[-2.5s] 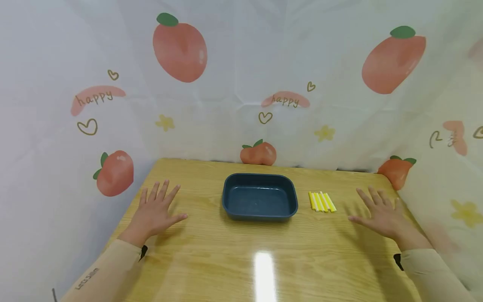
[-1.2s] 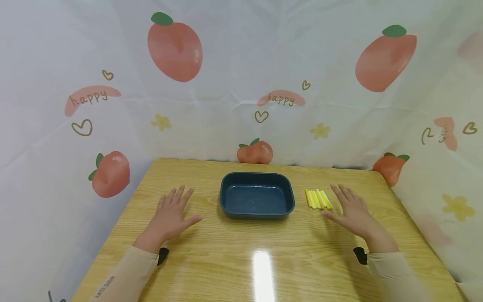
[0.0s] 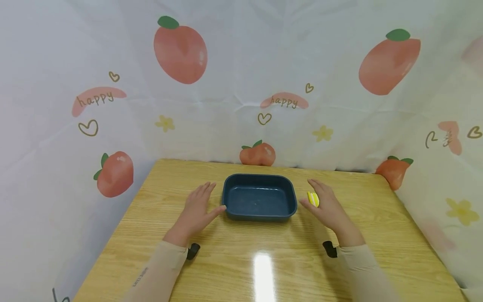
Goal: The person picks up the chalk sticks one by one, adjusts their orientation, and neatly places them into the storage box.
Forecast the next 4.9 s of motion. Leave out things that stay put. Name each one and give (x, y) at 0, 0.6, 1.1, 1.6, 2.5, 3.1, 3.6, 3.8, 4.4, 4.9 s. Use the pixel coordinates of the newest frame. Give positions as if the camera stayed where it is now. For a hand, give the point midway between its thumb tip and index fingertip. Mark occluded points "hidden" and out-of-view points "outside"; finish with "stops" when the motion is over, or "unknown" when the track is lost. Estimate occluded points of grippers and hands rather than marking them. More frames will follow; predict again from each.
right hand: (303, 191) (290, 194) (284, 200) (284, 203) unknown

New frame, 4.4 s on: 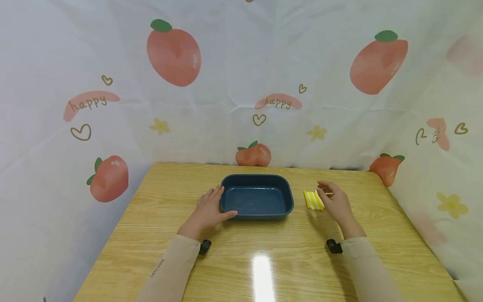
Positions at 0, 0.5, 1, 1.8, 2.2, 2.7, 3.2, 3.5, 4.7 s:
pale yellow chalk stick: (325, 200) (325, 200) (325, 200) (325, 200) (327, 201) (327, 201) (330, 200) (331, 197) (319, 185)
right hand: (316, 186) (323, 186) (323, 188) (323, 194) (322, 195) (322, 199) (325, 198) (326, 192) (314, 181)

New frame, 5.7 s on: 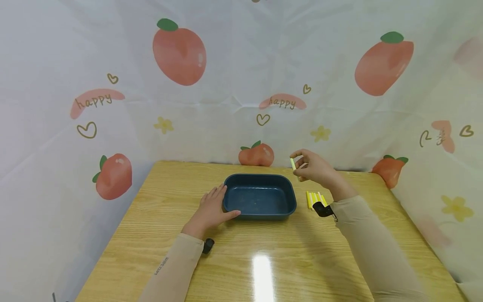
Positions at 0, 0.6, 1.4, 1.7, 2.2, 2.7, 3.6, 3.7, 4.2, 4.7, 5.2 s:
pale yellow chalk stick: (295, 169) (273, 170) (250, 181) (247, 186) (244, 192) (243, 198) (234, 201) stops
right hand: (290, 165) (268, 165) (246, 177) (243, 181) (239, 188) (238, 194) (238, 195) (238, 195) (241, 191) (248, 188) (262, 184)

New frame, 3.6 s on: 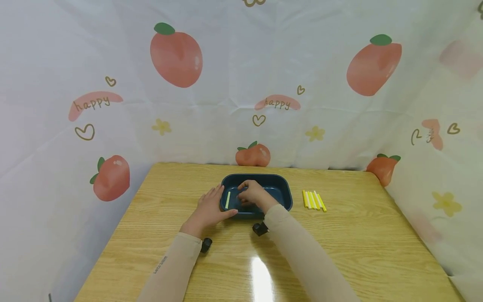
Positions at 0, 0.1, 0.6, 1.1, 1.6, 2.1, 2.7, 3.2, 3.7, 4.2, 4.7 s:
right hand: (235, 194) (235, 194) (238, 190) (245, 187) (259, 183) (275, 181) (298, 186) (310, 188) (318, 190) (320, 194) (321, 196)

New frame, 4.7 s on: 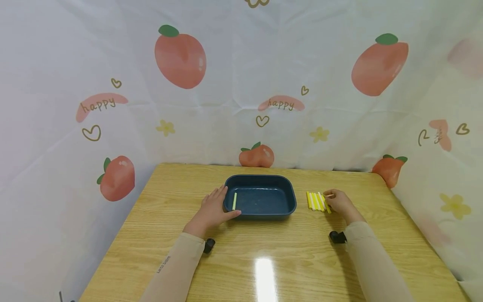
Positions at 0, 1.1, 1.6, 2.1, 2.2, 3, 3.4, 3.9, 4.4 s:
bright yellow chalk stick: (327, 204) (328, 205) (328, 203) (327, 200) (327, 196) (315, 189) (303, 183) (286, 182) (270, 185)
right hand: (325, 197) (325, 202) (326, 199) (324, 193) (323, 191) (312, 183) (300, 177) (283, 177) (267, 179)

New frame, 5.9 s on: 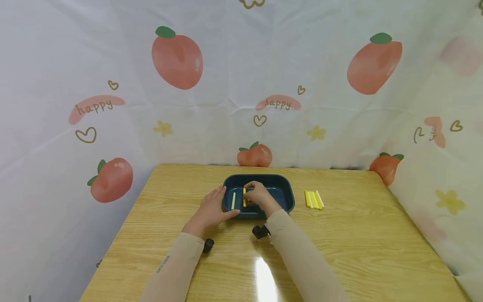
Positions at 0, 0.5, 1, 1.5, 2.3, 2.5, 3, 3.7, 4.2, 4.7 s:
right hand: (240, 193) (239, 196) (240, 195) (242, 195) (251, 192) (256, 190) (273, 186) (296, 189) (311, 192) (320, 191)

